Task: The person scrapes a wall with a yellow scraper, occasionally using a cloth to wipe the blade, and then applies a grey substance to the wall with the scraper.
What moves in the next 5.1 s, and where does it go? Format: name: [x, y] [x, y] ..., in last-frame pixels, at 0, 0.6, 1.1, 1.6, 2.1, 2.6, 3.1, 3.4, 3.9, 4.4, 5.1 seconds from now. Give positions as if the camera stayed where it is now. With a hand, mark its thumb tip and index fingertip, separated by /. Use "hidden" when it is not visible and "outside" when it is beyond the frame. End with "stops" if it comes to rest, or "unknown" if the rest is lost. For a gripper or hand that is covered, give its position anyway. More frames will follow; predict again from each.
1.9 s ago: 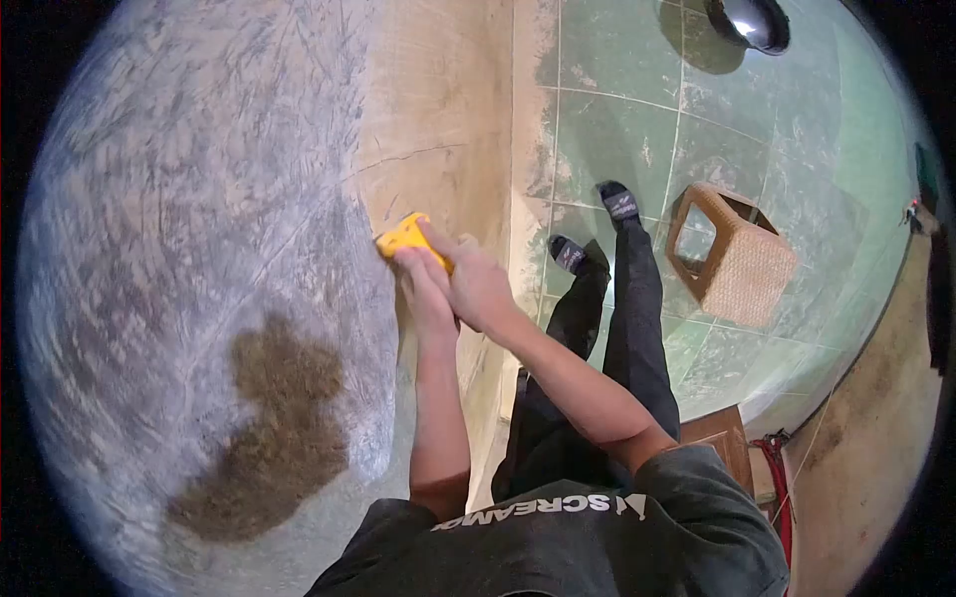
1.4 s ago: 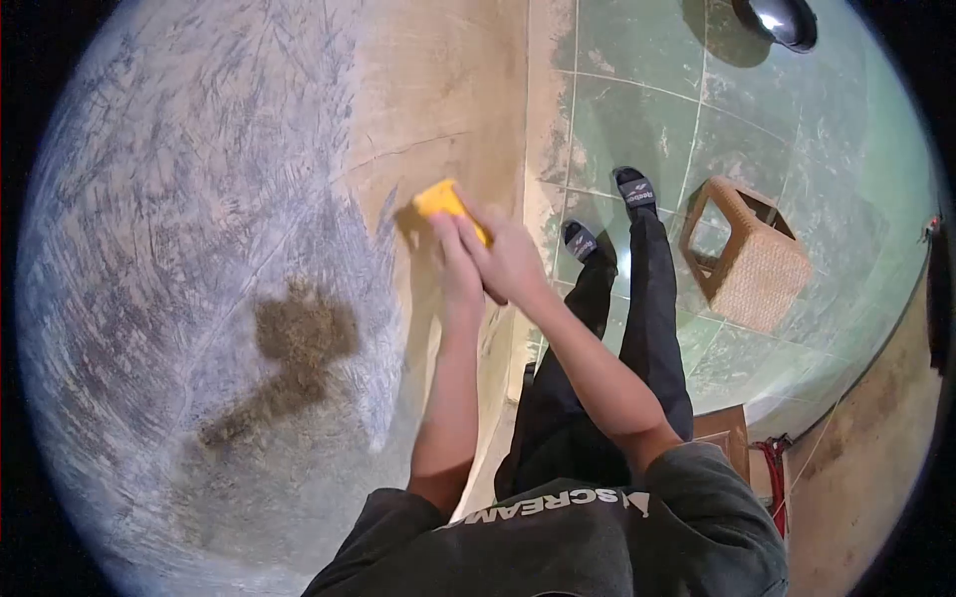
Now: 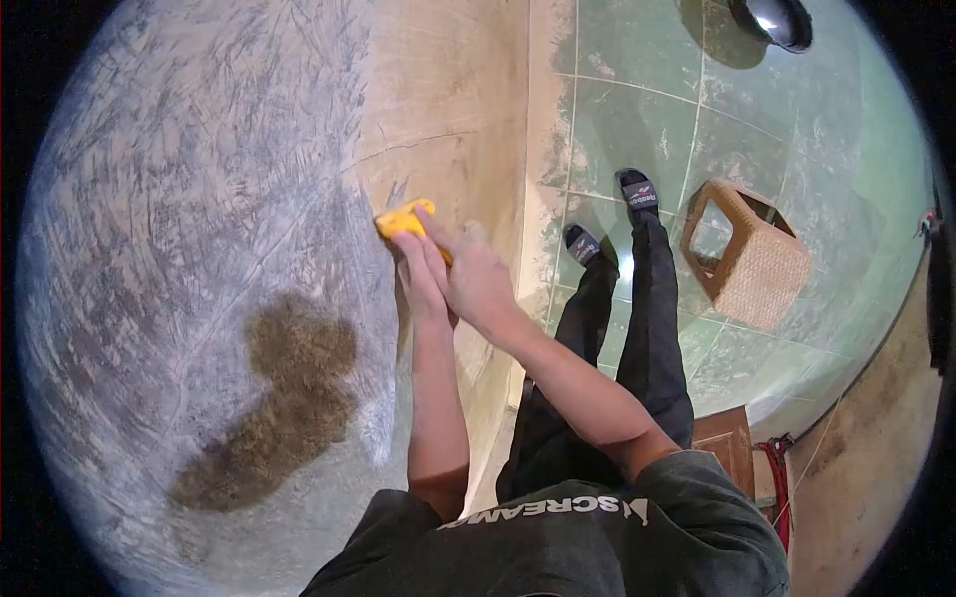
yellow scraper: [408, 222] [417, 256] [432, 162] [407, 254] [423, 167] [400, 222] [412, 232] [396, 220] [422, 213] [394, 185] [412, 226]
metal putty knife with dark handle: [472, 234] [476, 262] [472, 263] [468, 263] [471, 249] [473, 235] [478, 239] [464, 235] [489, 224] [478, 197] [477, 247]
left hand: [388, 230]/[422, 220] [396, 273]/[425, 251] [411, 169]/[452, 162] [398, 266]/[426, 250] [403, 182]/[444, 173] [381, 229]/[418, 216] [393, 242]/[425, 223] [376, 230]/[417, 212] [400, 221]/[437, 208] [385, 196]/[426, 189] [398, 237]/[433, 227]
right hand: [423, 249]/[422, 216] [440, 280]/[440, 237] [447, 185]/[446, 161] [434, 287]/[425, 248] [444, 191]/[442, 161] [425, 252]/[420, 218] [438, 262]/[430, 222] [419, 251]/[411, 218] [447, 241]/[442, 206] [421, 210]/[418, 182] [432, 258]/[429, 225]

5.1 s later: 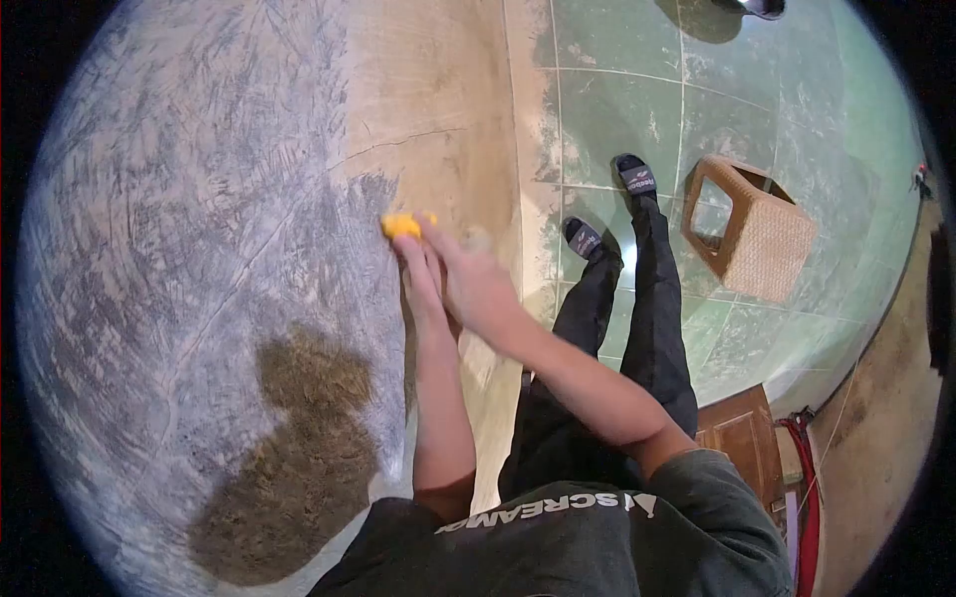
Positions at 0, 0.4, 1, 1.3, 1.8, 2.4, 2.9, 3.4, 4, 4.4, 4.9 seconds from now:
yellow scraper: [406, 225] [423, 215] [425, 255] [425, 260] [420, 251] [424, 249] [439, 168] [412, 242] [431, 250] [407, 266] [410, 274]
metal putty knife with dark handle: [476, 242] [489, 225] [490, 260] [481, 274] [483, 265] [483, 258] [500, 189] [477, 251] [489, 251] [465, 270] [468, 280]
left hand: [394, 238]/[429, 226] [412, 221]/[448, 217] [417, 258]/[446, 252] [411, 264]/[448, 262] [391, 299]/[418, 260] [411, 256]/[427, 246] [434, 182]/[470, 177] [411, 251]/[436, 239] [445, 272]/[440, 246] [458, 282]/[436, 264] [397, 294]/[422, 279]
right hand: [430, 255]/[425, 222] [453, 239]/[446, 211] [455, 277]/[444, 257] [450, 284]/[443, 255] [442, 279]/[441, 252] [454, 273]/[444, 241] [455, 188]/[450, 179] [439, 269]/[433, 242] [461, 275]/[453, 245] [441, 302]/[430, 268] [443, 311]/[433, 272]

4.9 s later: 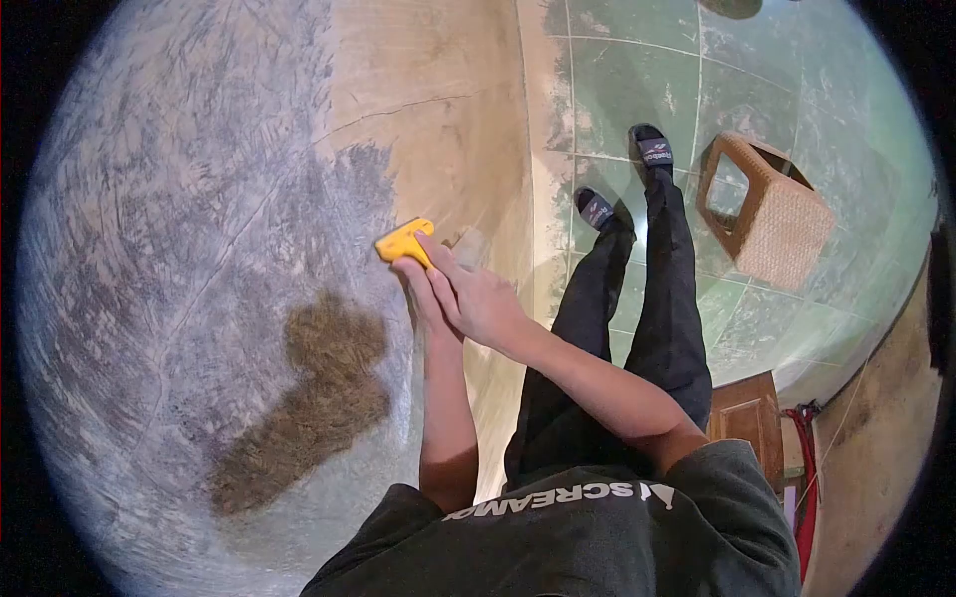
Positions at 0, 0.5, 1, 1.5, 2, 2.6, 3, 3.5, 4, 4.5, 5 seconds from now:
yellow scraper: [406, 243] [403, 246] [399, 263] [395, 138] [393, 209] [395, 226] [439, 115] [407, 189] [435, 159] [394, 160] [411, 200]
metal putty knife with dark handle: [468, 249] [477, 248] [469, 263] [473, 154] [470, 213] [469, 226] [473, 209] [477, 189] [503, 164] [472, 162] [484, 190]
left hand: [394, 263]/[421, 248] [393, 258]/[430, 236] [384, 291]/[421, 255] [377, 161]/[418, 153] [375, 229]/[404, 207] [376, 241]/[408, 211] [425, 134]/[462, 133] [391, 206]/[421, 194] [416, 168]/[439, 157] [383, 183]/[410, 168] [390, 224]/[416, 194]
right hand: [436, 281]/[427, 242] [428, 277]/[428, 241] [429, 291]/[421, 245] [417, 169]/[417, 136] [420, 239]/[417, 200] [428, 249]/[420, 217] [453, 135]/[456, 118] [432, 215]/[431, 176] [463, 181]/[461, 147] [420, 180]/[416, 148] [443, 225]/[437, 178]

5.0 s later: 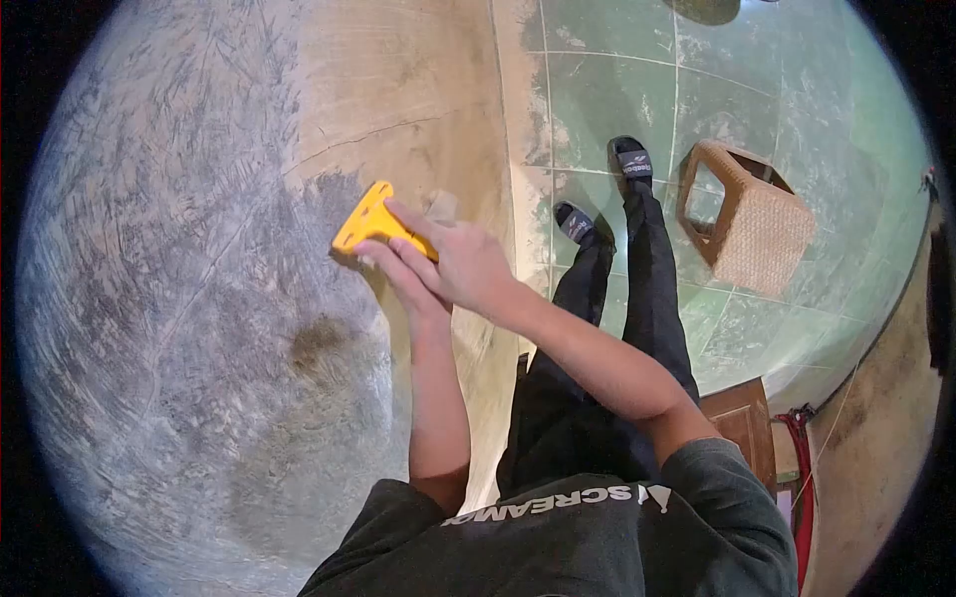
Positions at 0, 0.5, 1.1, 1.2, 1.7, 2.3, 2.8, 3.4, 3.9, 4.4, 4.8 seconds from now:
yellow scraper: [372, 222] [356, 184] [349, 193] [352, 187] [351, 214] [366, 179] [348, 194] [349, 178] [361, 192] [369, 228] [383, 370]
metal putty knife with dark handle: [441, 210] [433, 167] [424, 187] [429, 173] [421, 205] [430, 177] [422, 201] [428, 185] [440, 196] [399, 277] [398, 382]
left hand: [351, 245]/[382, 216] [345, 197]/[374, 182] [338, 219]/[378, 196] [343, 204]/[372, 187] [334, 241]/[369, 212] [347, 196]/[373, 183] [333, 206]/[363, 193] [332, 221]/[368, 195] [349, 208]/[389, 192] [362, 286]/[392, 253] [384, 391]/[413, 360]
right hand: [398, 245]/[393, 202] [383, 201]/[379, 174] [371, 224]/[367, 193] [376, 208]/[373, 179] [378, 236]/[366, 197] [388, 201]/[387, 170] [370, 214]/[365, 183] [370, 206]/[366, 176] [380, 218]/[384, 184] [396, 266]/[386, 223] [408, 389]/[402, 348]

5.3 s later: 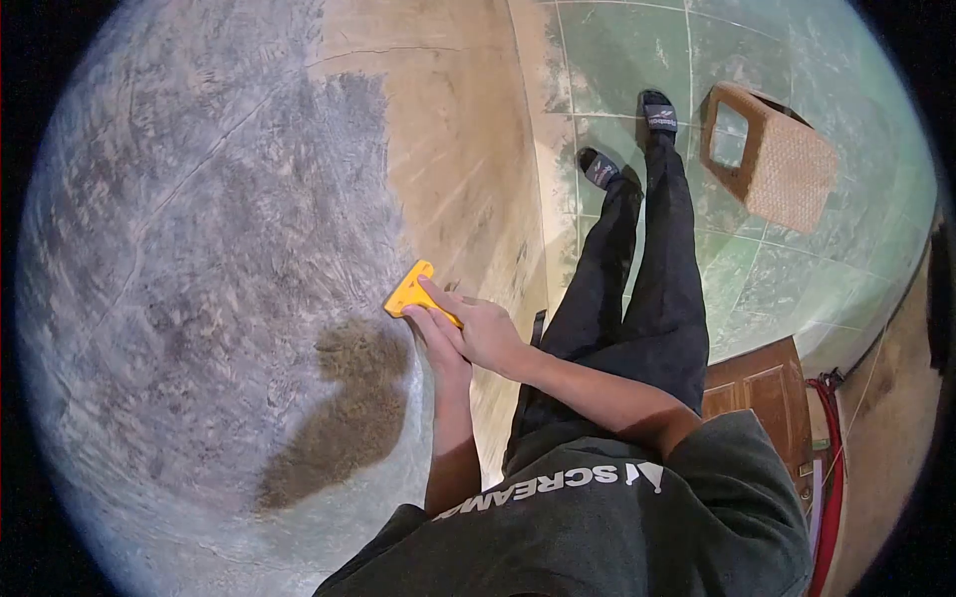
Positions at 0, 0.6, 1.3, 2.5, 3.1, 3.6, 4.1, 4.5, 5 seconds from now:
yellow scraper: [414, 293] [403, 179] [423, 263] [402, 168] [416, 275] [414, 149] [427, 210] [447, 320] [442, 291]
metal putty knife with dark handle: [451, 291] [454, 272] [456, 253] [459, 169] [450, 265] [460, 280] [468, 293] [474, 303] [468, 278]
left hand: [398, 311]/[433, 287] [386, 209]/[411, 192] [419, 273]/[431, 255] [398, 192]/[414, 180] [439, 295]/[416, 284] [400, 180]/[426, 168] [407, 233]/[441, 207] [437, 341]/[456, 311] [433, 312]/[449, 288]
right hand: [436, 315]/[426, 277] [424, 205]/[421, 171] [442, 275]/[430, 239] [420, 179]/[416, 143] [436, 288]/[423, 249] [427, 173]/[426, 141] [444, 225]/[440, 188] [463, 334]/[455, 300] [456, 313]/[448, 278]

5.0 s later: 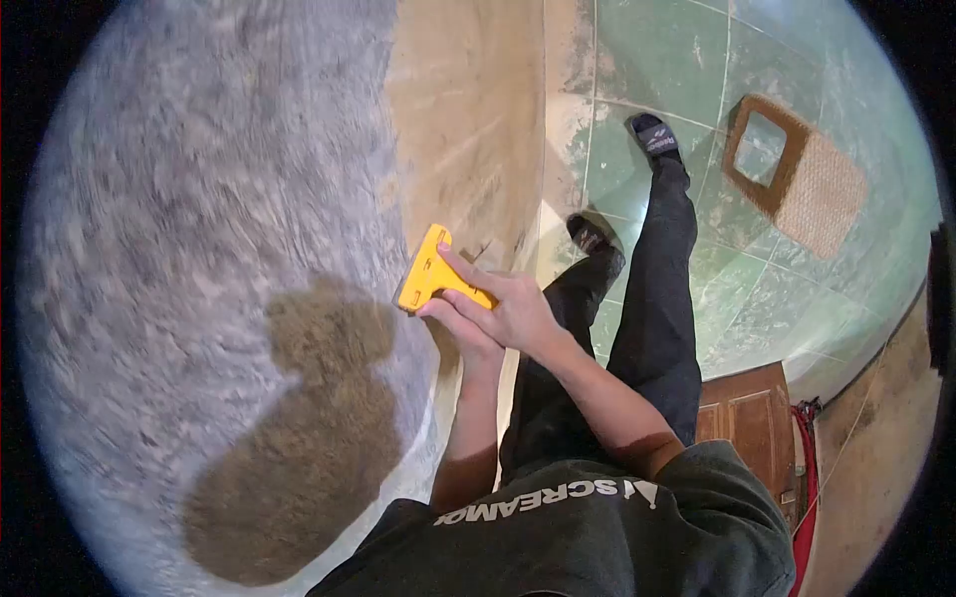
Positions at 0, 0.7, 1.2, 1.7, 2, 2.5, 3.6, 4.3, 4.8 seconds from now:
yellow scraper: [433, 273] [425, 124] [428, 318] [432, 84] [437, 67] [426, 324] [451, 116] [443, 376] [436, 269]
metal putty knife with dark handle: [468, 260] [465, 281] [463, 295] [507, 77] [481, 199] [462, 302] hidden [470, 349] [497, 241]
left hand: [417, 301]/[440, 271] [402, 146]/[427, 122] [460, 320]/[424, 322] [402, 98]/[435, 90] [411, 84]/[433, 72] [465, 317]/[435, 308] [427, 126]/[465, 109] [474, 378]/[445, 384] [425, 289]/[427, 271]
right hand: [453, 305]/[447, 254] [447, 149]/[455, 103] [449, 343]/[443, 294] [452, 110]/[454, 62] [451, 92]/[464, 61] [448, 360]/[445, 313] [465, 131]/[472, 105] [459, 404]/[453, 371] [456, 301]/[451, 254]

